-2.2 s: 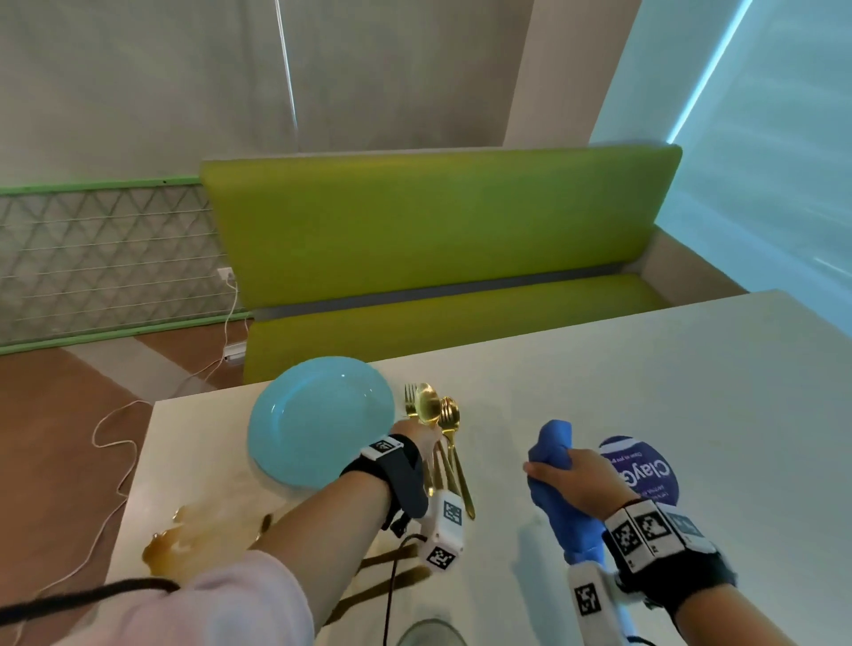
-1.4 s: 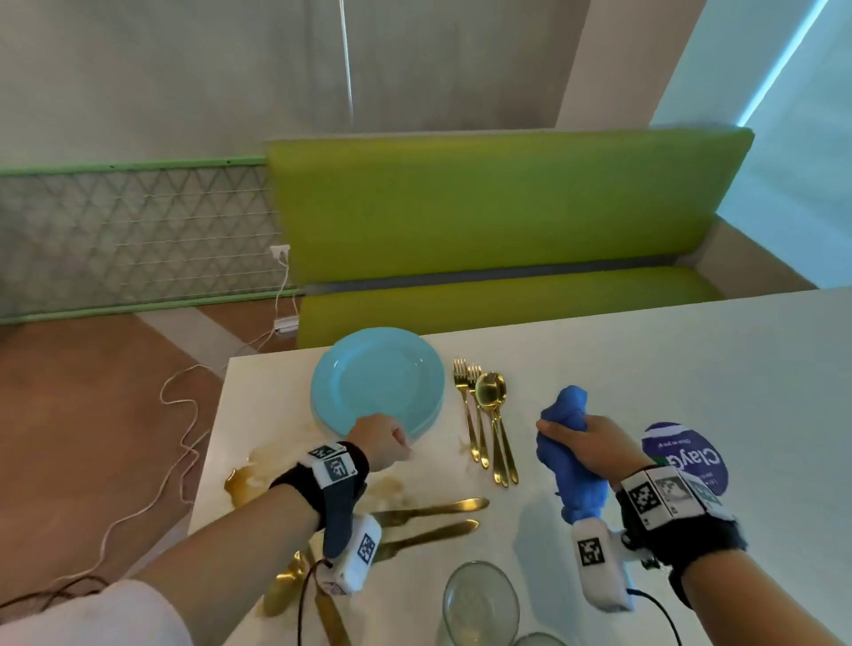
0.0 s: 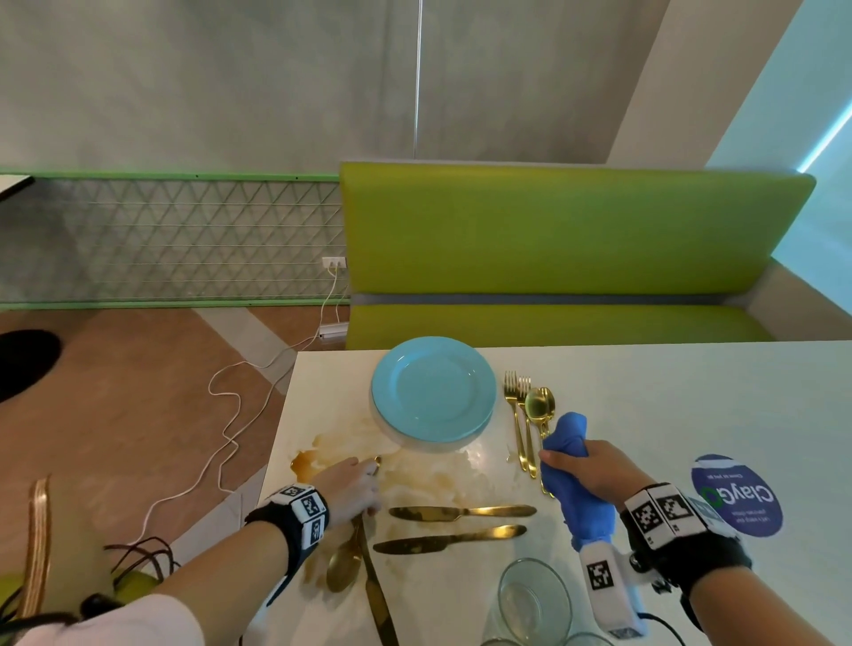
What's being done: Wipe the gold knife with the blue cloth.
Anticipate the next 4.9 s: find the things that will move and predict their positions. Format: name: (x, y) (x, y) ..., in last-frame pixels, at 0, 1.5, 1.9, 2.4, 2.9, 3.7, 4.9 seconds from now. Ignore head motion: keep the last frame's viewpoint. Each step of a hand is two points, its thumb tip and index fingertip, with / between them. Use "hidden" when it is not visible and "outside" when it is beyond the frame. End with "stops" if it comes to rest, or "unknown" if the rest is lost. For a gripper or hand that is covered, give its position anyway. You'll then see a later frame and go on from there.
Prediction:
blue cloth: (572, 480) (549, 418) (558, 429) (566, 426) (587, 401) (580, 455) (655, 483)
gold spoon: (353, 535) (513, 477) (514, 490) (531, 401) (589, 389) (554, 379) (543, 435)
left hand: (364, 503)/(375, 503) (520, 449)/(522, 459) (528, 457)/(526, 463) (525, 409)/(530, 414) (558, 444)/(566, 453) (551, 396)/(545, 400) (536, 430)/(516, 437)
right hand: (543, 453)/(555, 473) (528, 415)/(533, 416) (537, 410)/(543, 414) (585, 378)/(570, 400) (579, 358)/(570, 377) (557, 422)/(569, 437) (631, 455)/(636, 470)

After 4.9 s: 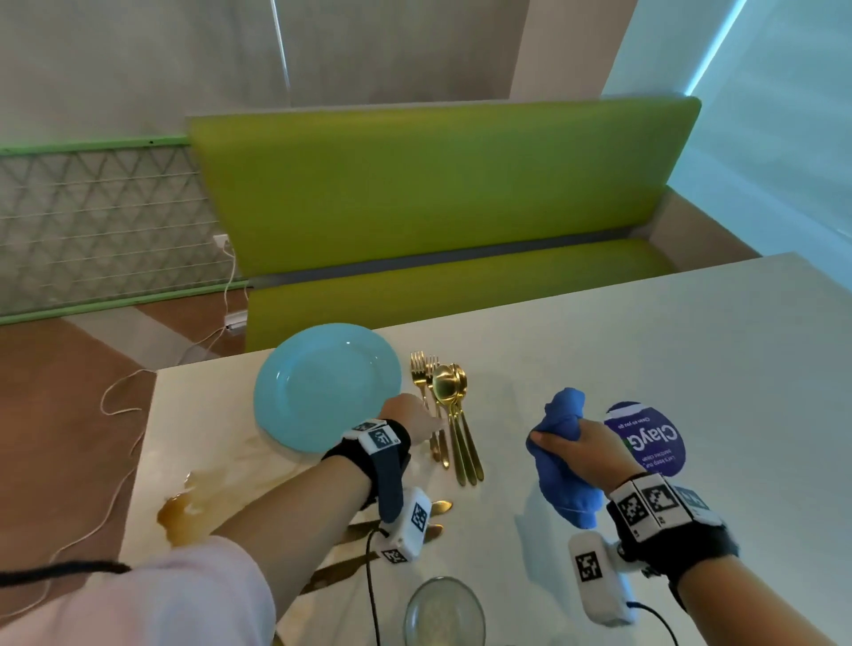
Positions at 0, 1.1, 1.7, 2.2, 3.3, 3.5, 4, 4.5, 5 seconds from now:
blue cloth: (562, 459) (532, 461) (470, 437) (411, 466) (569, 383) (597, 366) (472, 397) (489, 433) (477, 460)
gold knife: (373, 525) (378, 528) (362, 441) (368, 405) (483, 428) (495, 393) (473, 338) (483, 378) (444, 398)
left hand: (443, 416)/(424, 426) (374, 527)/(374, 515) (379, 415)/(375, 415) (395, 397)/(380, 400) (435, 439)/(438, 454) (428, 419)/(435, 429) (478, 442)/(482, 446) (489, 475)/(489, 478) (461, 410)/(456, 414)
right hand: (536, 433)/(543, 447) (496, 470)/(519, 450) (457, 430)/(469, 439) (384, 438)/(403, 452) (577, 315)/(572, 338) (634, 297)/(591, 319) (449, 359)/(453, 394) (467, 391)/(478, 420) (443, 435)/(462, 446)

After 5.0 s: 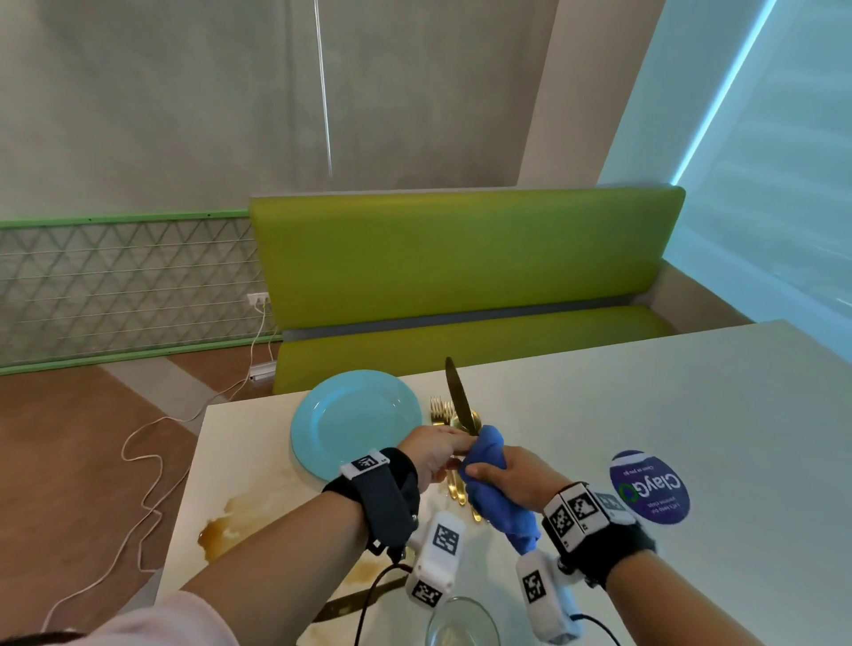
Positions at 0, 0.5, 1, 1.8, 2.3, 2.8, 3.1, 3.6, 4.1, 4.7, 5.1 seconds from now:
blue cloth: (494, 489) (561, 498) (583, 495) (530, 467) (511, 492) (513, 484) (485, 473) (432, 461) (510, 422) (516, 383) (589, 369)
gold knife: (467, 426) (466, 436) (498, 467) (496, 474) stops
gold knife: (373, 595) (373, 595) (373, 595) (373, 595) (389, 585) (394, 576) (385, 493) (413, 399) (410, 381) (485, 391) (496, 405)
left hand: (481, 441)/(477, 442) (471, 423)/(466, 435) (492, 461)/(483, 465) (356, 508)/(356, 500) (372, 582)/(376, 566) (385, 596)/(372, 591) (396, 489)/(390, 486) (416, 384)/(404, 389) (398, 368)/(395, 374) (438, 424)/(446, 430) (434, 433)/(444, 440)
right hand: (465, 464)/(481, 477) (533, 478)/(553, 494) (556, 469)/(575, 491) (506, 445)/(525, 467) (479, 471)/(505, 485) (486, 487)/(510, 476) (476, 482)/(484, 471) (412, 445)/(424, 460) (493, 403)/(495, 410) (513, 344)/(508, 364) (608, 341)/(601, 345)

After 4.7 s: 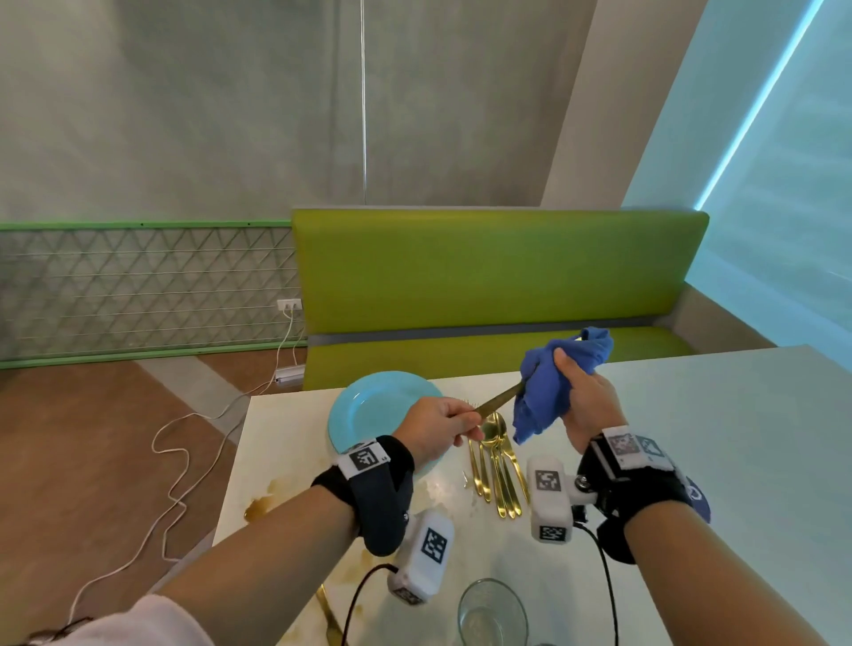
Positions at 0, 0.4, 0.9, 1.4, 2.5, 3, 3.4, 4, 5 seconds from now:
blue cloth: (549, 381) (615, 374) (514, 398) (536, 438) (620, 474) (633, 487) (614, 478) (458, 464) (482, 491)
gold knife: (520, 386) (531, 398) (537, 362) (536, 385) (517, 437) (518, 468) (527, 463) hidden hidden
gold knife: (329, 615) (329, 615) (329, 615) (329, 615) hidden hidden hidden (318, 641) (308, 632)
left hand: (475, 415)/(482, 421) (472, 423)/(481, 430) (503, 413)/(514, 425) (507, 393)/(507, 398) (528, 442)/(515, 448) (513, 473)/(493, 480) (491, 432)/(479, 433) (311, 597)/(331, 585) (322, 592)/(329, 583)
right hand: (549, 343)/(540, 365) (635, 348)/(627, 352) (514, 366)/(506, 383) (526, 393)/(527, 423) (604, 451)/(620, 475) (616, 467)/(636, 486) (598, 456)/(618, 476) (435, 450)/(460, 467) (459, 474)/(483, 482)

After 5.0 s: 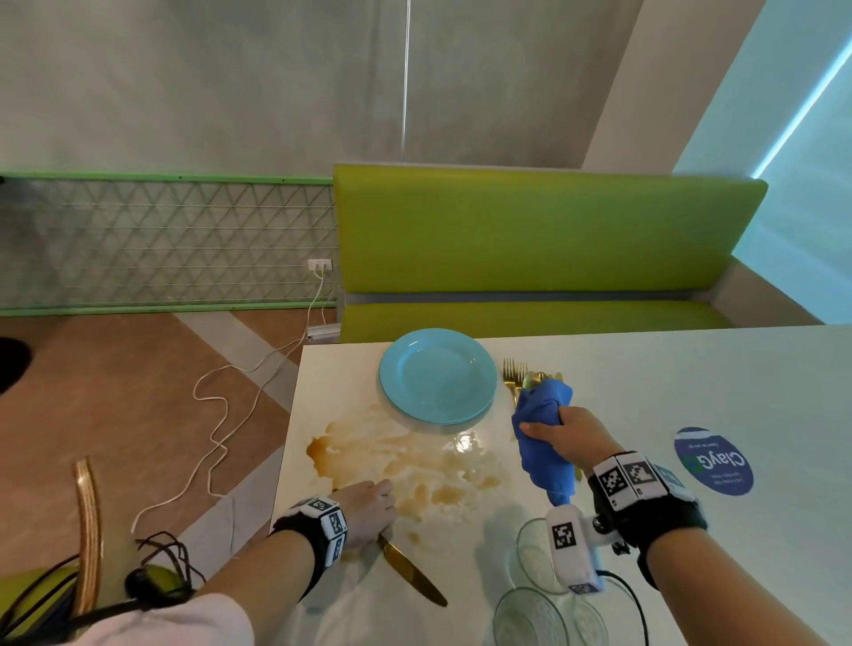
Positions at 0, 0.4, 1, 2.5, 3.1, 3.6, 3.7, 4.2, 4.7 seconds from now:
blue cloth: (541, 440) (539, 442) (543, 452) (546, 388) (571, 334) (549, 394) (553, 398) (581, 423) (692, 435)
gold knife: (387, 547) (391, 539) (392, 533) (506, 368) (574, 327) (556, 343) (562, 341) (561, 359) (554, 409)
left hand: (383, 521)/(387, 515) (383, 509)/(387, 511) (376, 508)/(382, 509) (503, 373)/(510, 377) (528, 384)/(535, 403) (542, 393)/(538, 412) (544, 403)/(540, 427) (571, 364)/(569, 375) (570, 391)/(535, 397)
right hand: (520, 422)/(540, 432) (519, 423)/(539, 433) (523, 434)/(543, 442) (561, 345)/(543, 356) (581, 301)/(578, 305) (531, 373)/(529, 376) (532, 378)/(531, 388) (553, 404)/(568, 409) (680, 417)/(683, 431)

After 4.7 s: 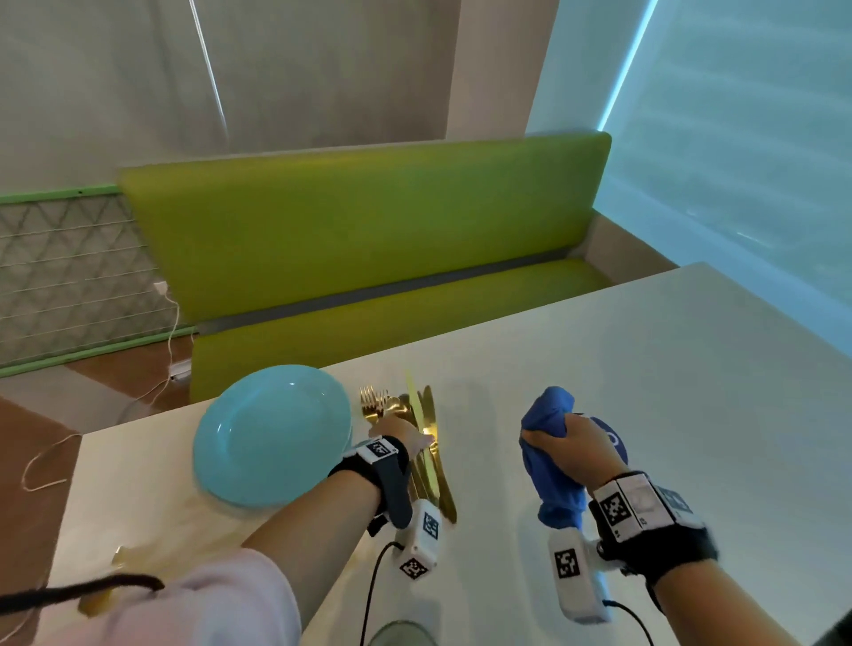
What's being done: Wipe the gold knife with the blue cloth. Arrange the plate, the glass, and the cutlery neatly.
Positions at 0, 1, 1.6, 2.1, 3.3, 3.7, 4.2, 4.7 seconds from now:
blue cloth: (551, 457) (431, 445) outside outside hidden hidden hidden outside
gold knife: (423, 434) hidden (387, 593) (387, 593) hidden hidden hidden hidden
light blue plate: (273, 434) (273, 434) (273, 434) (273, 434) (271, 436) (277, 427) (224, 412) (357, 447)
left hand: (431, 416)/(399, 427) (453, 413)/(436, 410) outside outside (223, 480)/(223, 481) (224, 448)/(220, 467) (116, 418)/(131, 428) (134, 466)/(212, 444)
right hand: (536, 438)/(542, 452) (459, 382)/(439, 397) outside outside (284, 450)/(285, 446) (316, 427)/(316, 421) (304, 423)/(314, 411) (491, 483)/(501, 455)

